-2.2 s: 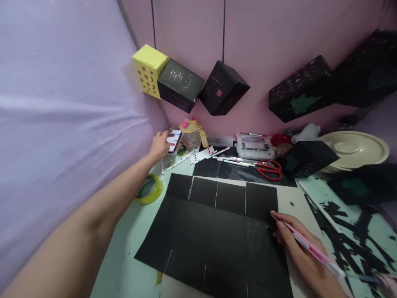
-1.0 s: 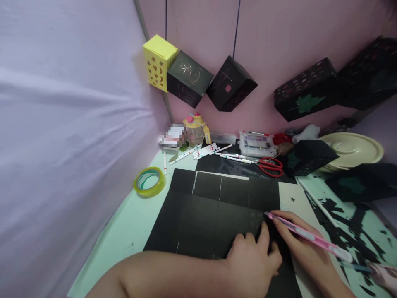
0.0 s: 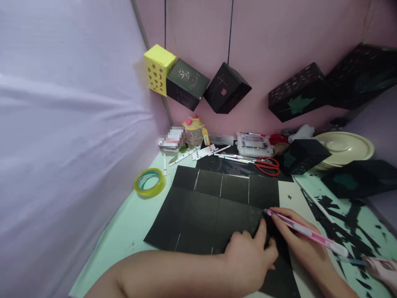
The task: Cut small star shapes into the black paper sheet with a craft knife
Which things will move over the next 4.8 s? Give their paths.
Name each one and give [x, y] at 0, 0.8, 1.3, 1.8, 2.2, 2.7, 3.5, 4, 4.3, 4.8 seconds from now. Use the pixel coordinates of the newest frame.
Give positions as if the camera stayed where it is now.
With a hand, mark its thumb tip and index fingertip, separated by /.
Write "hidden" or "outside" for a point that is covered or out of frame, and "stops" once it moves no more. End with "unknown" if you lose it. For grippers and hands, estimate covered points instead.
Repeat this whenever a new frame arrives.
pink craft knife: [306, 232] [316, 226] [314, 228] [323, 224] [312, 224] [307, 223] [309, 223] [307, 222] stops
left hand: [277, 269]/[273, 239] [282, 276]/[275, 236] [281, 277]/[271, 230] [275, 273]/[265, 228] [275, 272]/[266, 229] [274, 270]/[267, 231] [272, 270]/[270, 233] stops
right hand: [273, 216]/[270, 211] [281, 214]/[282, 225] [282, 208]/[279, 203] [290, 208]/[286, 209] [284, 213]/[285, 219] [282, 211]/[277, 211] [278, 216]/[283, 218] stops

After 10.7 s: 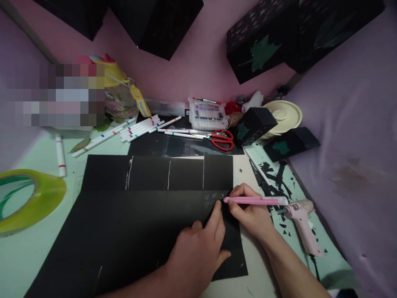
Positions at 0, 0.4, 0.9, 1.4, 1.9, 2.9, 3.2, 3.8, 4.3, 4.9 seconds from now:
pink craft knife: [256, 200] [255, 199] [261, 212] [253, 216] [247, 224] [250, 222] [250, 222] [265, 220] [259, 206] [252, 191]
right hand: [229, 199]/[233, 203] [230, 198]/[234, 202] [231, 199]/[232, 203] [229, 200]/[228, 204] [225, 204]/[224, 207] [228, 202]/[226, 207] [227, 203]/[226, 207] [236, 198]/[235, 195] unknown

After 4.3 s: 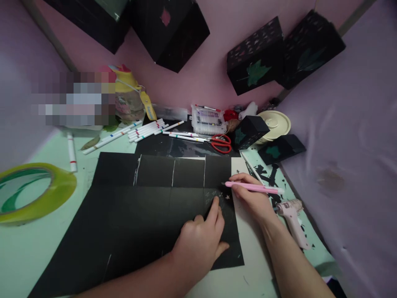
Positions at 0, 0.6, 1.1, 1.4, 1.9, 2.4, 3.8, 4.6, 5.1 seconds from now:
pink craft knife: [254, 201] [249, 189] [247, 189] [248, 188] [247, 188] [247, 188] [258, 194] [251, 203] [250, 203]

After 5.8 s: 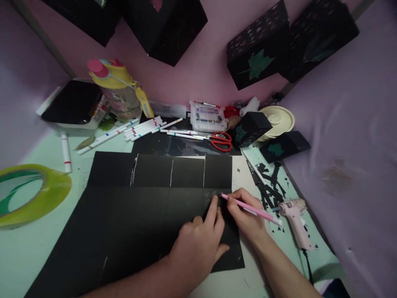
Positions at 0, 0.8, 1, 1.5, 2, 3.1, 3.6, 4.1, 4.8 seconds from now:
pink craft knife: [251, 209] [250, 207] [250, 207] [250, 207] [251, 209] [251, 210] [252, 211] [251, 209] [262, 199]
right hand: [229, 198]/[229, 204] [230, 197]/[228, 203] [230, 198]/[228, 204] [229, 198]/[228, 203] [230, 198]/[230, 205] [230, 199]/[230, 206] [230, 199]/[230, 206] [230, 199]/[229, 205] [239, 193]/[236, 190]

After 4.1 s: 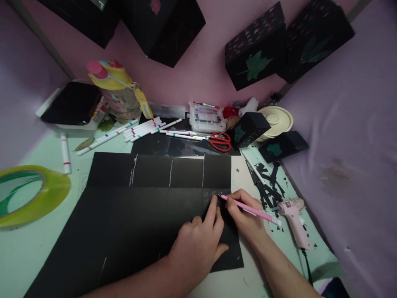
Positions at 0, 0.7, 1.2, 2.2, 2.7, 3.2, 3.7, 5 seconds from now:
pink craft knife: [250, 209] [261, 198] [251, 194] stops
right hand: [229, 199]/[228, 205] [238, 192]/[235, 190] [232, 192]/[238, 197] [230, 192]/[233, 197] stops

